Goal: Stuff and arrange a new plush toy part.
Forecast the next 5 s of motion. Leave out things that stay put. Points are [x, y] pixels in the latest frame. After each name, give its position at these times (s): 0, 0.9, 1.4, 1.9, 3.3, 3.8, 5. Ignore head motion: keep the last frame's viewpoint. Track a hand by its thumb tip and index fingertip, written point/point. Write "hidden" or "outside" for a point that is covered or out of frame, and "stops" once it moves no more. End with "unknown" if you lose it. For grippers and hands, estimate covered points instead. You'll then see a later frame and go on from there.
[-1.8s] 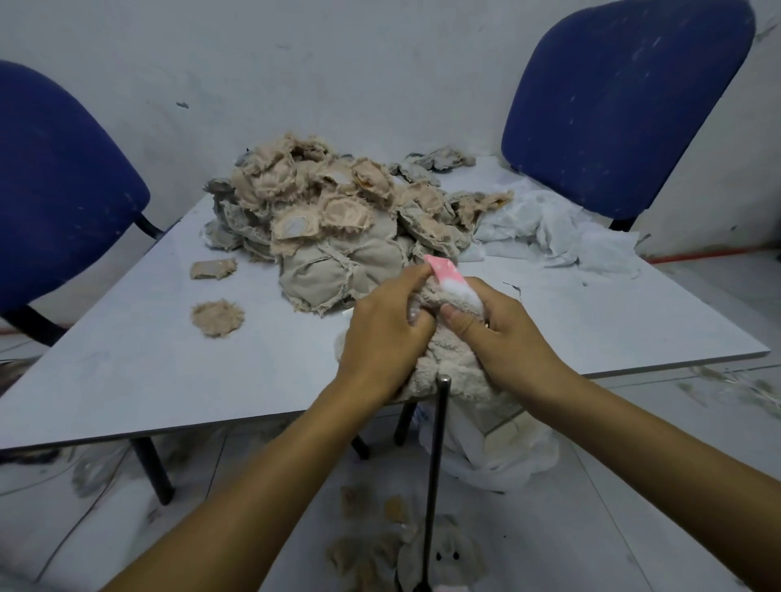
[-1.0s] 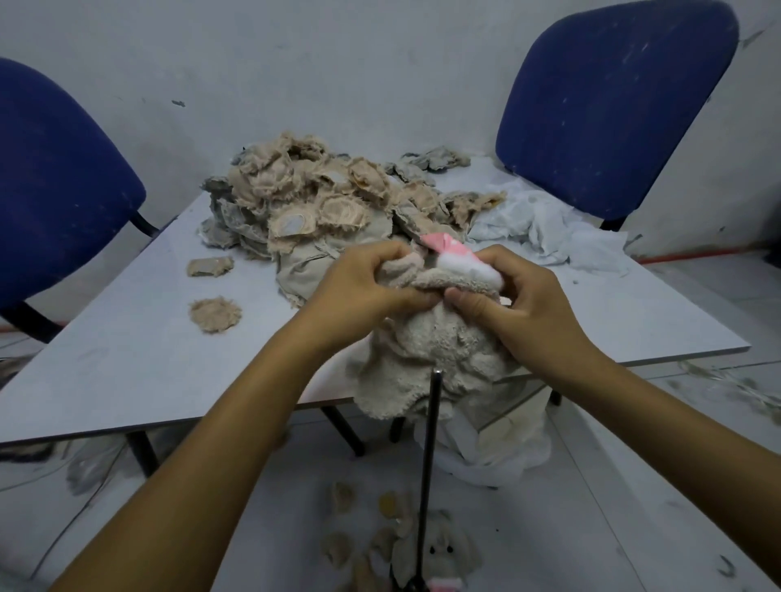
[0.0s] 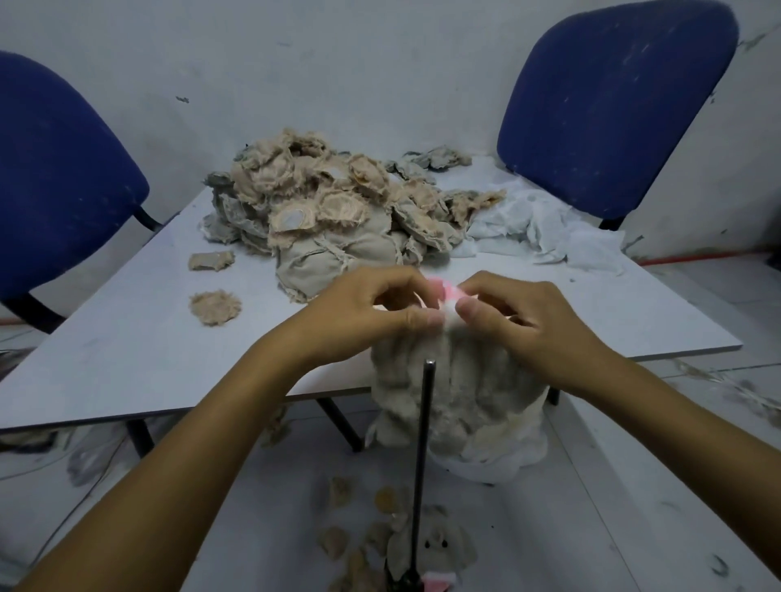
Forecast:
grey plush toy skin with pink hat: [454, 372] hidden hidden hidden [434, 540] stops
bunch of white stuffing pieces: [543, 229] [529, 220] [495, 250] [520, 266] [494, 255] stops
small tan plush part with orange patch: hidden hidden hidden hidden [428, 305] [406, 310] [396, 359]
left hand: [442, 317]/[438, 310] [514, 248]/[524, 194] [472, 280]/[482, 225] [398, 314]/[398, 265] [440, 303]/[429, 292] [418, 276]/[419, 299] [405, 284]/[415, 304]
right hand: [457, 297]/[447, 305] [505, 220]/[532, 201] [480, 263]/[490, 237] [445, 282]/[437, 256] [420, 304]/[430, 299] [410, 315]/[410, 320] [434, 273]/[403, 241]

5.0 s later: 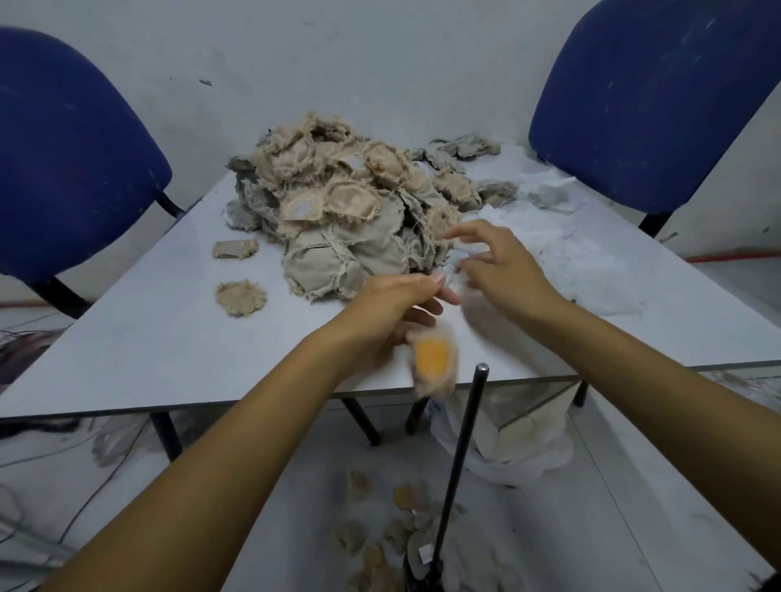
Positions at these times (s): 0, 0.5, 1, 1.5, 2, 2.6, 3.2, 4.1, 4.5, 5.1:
small tan plush part with orange patch: hidden [446, 252] [449, 294] [455, 296] [460, 300] [459, 296] [459, 307] hidden hidden hidden
small tan plush part with orange patch: hidden hidden hidden hidden hidden hidden hidden [440, 301] [453, 295] [456, 290]
left hand: [443, 280]/[453, 301] [414, 279]/[415, 242] [445, 303]/[460, 277] [458, 290]/[454, 276] [460, 284]/[452, 289] [443, 312]/[433, 305] [451, 291]/[458, 291] [428, 296]/[423, 263] [447, 307]/[452, 278] [447, 291]/[447, 279]
right hand: [471, 267]/[439, 233] [461, 261]/[453, 258] [459, 287]/[453, 273] [463, 296]/[446, 281] [460, 269]/[471, 293] [455, 293]/[475, 299] [483, 302]/[473, 268] [435, 310]/[431, 279] [458, 280]/[458, 267] [453, 289]/[451, 280]

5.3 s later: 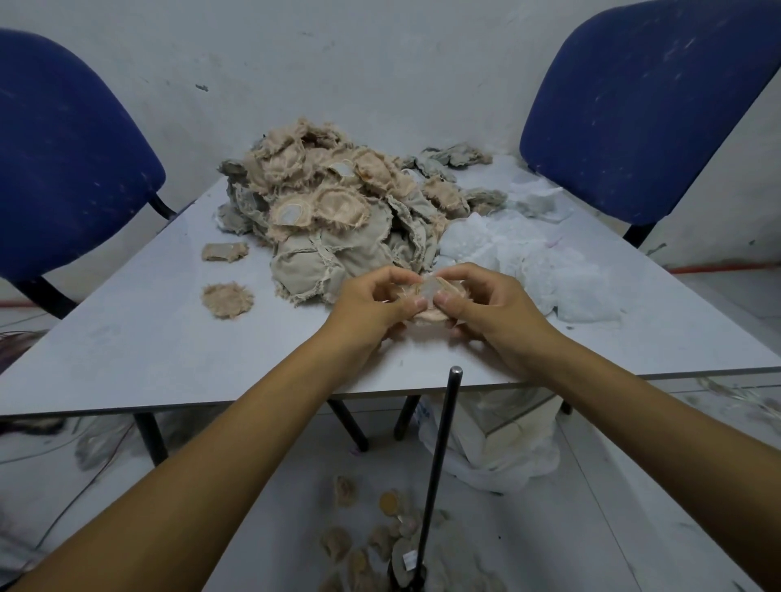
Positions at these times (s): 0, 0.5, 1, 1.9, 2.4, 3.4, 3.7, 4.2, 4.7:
grey plush toy skin with pink hat: [330, 259] [330, 259] [330, 259] [330, 259] [357, 255] [428, 280] [459, 236] [455, 242] [435, 297]
small tan plush part with orange patch: [431, 298] [431, 286] [444, 282] [430, 359] hidden hidden hidden hidden hidden
left hand: [424, 301]/[423, 290] [429, 294]/[420, 294] [427, 279]/[426, 284] [425, 292]/[440, 295] [354, 274]/[363, 260] [380, 247]/[391, 254] [382, 258]/[384, 261] [407, 241]/[407, 227] [426, 235]/[422, 231]
right hand: [433, 298]/[427, 287] [436, 281]/[440, 304] [438, 297]/[457, 306] [463, 319]/[452, 287] [448, 323]/[433, 310] [466, 258]/[480, 226] [507, 221]/[524, 173] [479, 242]/[499, 191] [464, 295]/[439, 258]

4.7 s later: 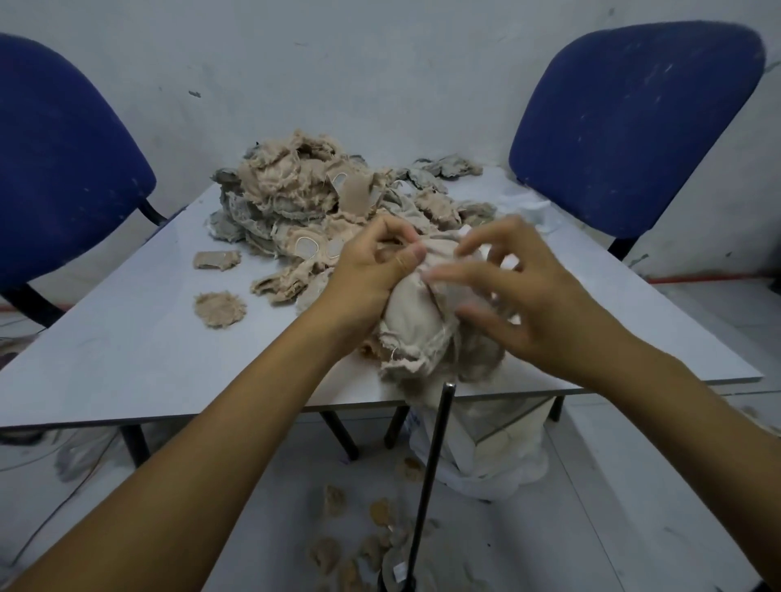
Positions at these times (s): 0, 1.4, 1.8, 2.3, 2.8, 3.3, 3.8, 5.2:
grey plush toy skin with pink hat: [430, 311] [441, 348] [441, 346] [442, 346] [440, 434] [449, 323] [440, 426] [452, 288]
left hand: [420, 249]/[417, 246] [434, 354]/[425, 346] [431, 353]/[418, 351] [433, 351]/[400, 355] [420, 485]/[401, 479] [414, 347]/[400, 365] [415, 460]/[398, 472] [437, 301]/[429, 300]
right hand: [457, 308]/[432, 272] [445, 324]/[445, 330] [438, 359]/[455, 350] [462, 372]/[463, 353] [440, 464]/[458, 456] [465, 351]/[479, 365] [444, 460]/[449, 454] [443, 300]/[468, 310]

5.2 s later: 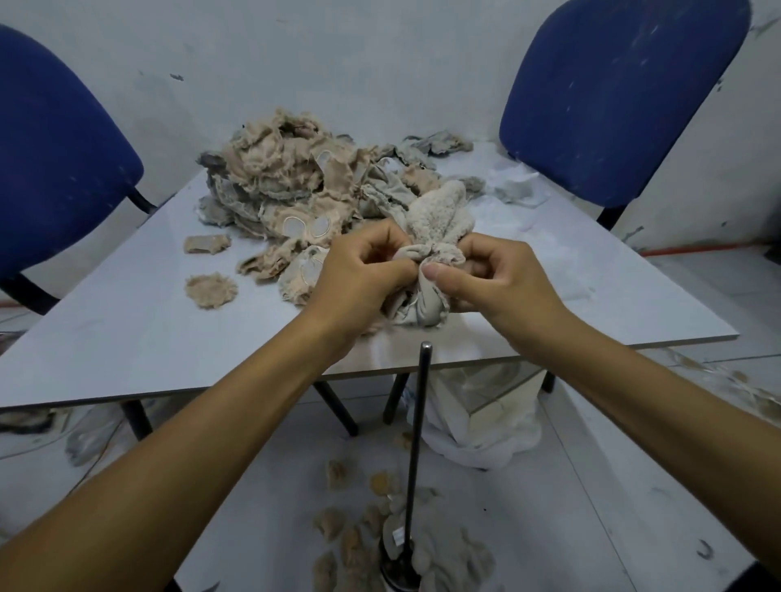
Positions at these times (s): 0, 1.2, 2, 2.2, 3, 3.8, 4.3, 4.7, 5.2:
grey plush toy skin with pink hat: [431, 256] [424, 301] [419, 300] [410, 304] [414, 294] [404, 277] [411, 287] [422, 283] [418, 272]
left hand: [418, 270]/[409, 269] [426, 311]/[409, 301] [422, 295]/[407, 304] [400, 294]/[394, 300] [408, 296]/[400, 301] [416, 292]/[392, 298] [397, 287]/[395, 294] [426, 302]/[409, 311] [411, 305]/[417, 250]
right hand: [424, 269]/[451, 280] [423, 287]/[430, 303] [424, 299]/[441, 308] [404, 331]/[418, 326] [418, 297]/[439, 312] [411, 301]/[431, 306] [407, 316]/[421, 312] [430, 296]/[447, 310] [432, 262]/[435, 268]

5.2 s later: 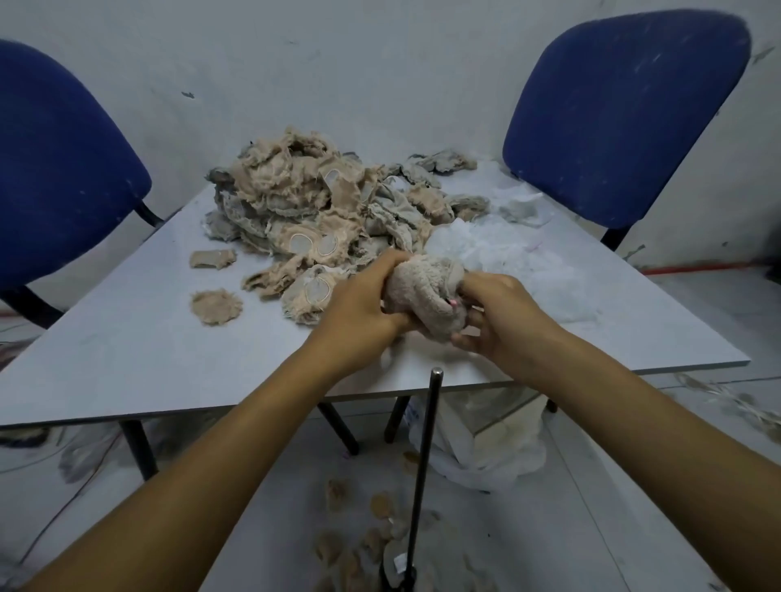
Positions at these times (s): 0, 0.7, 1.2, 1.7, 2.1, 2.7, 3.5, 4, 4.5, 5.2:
grey plush toy skin with pink hat: [426, 293] [417, 288] [446, 265] [482, 341] [470, 318] [449, 305] [476, 339] [472, 338] [431, 347] [437, 357]
left hand: [419, 325]/[425, 271] [393, 299]/[406, 265] [395, 266]/[411, 241] [465, 297]/[483, 278] [452, 273]/[452, 261] [408, 270]/[406, 269] [444, 307]/[454, 283] [435, 295]/[445, 290] [421, 295]/[417, 297] [446, 414]/[426, 406]
right hand: [440, 283]/[443, 289] [492, 259]/[486, 264] [533, 227]/[524, 222] [518, 185]/[504, 187] [524, 172]/[504, 177] [468, 275]/[493, 235] [483, 265]/[453, 245] [473, 249]/[466, 240] [434, 320]/[429, 290] [451, 388]/[442, 377]

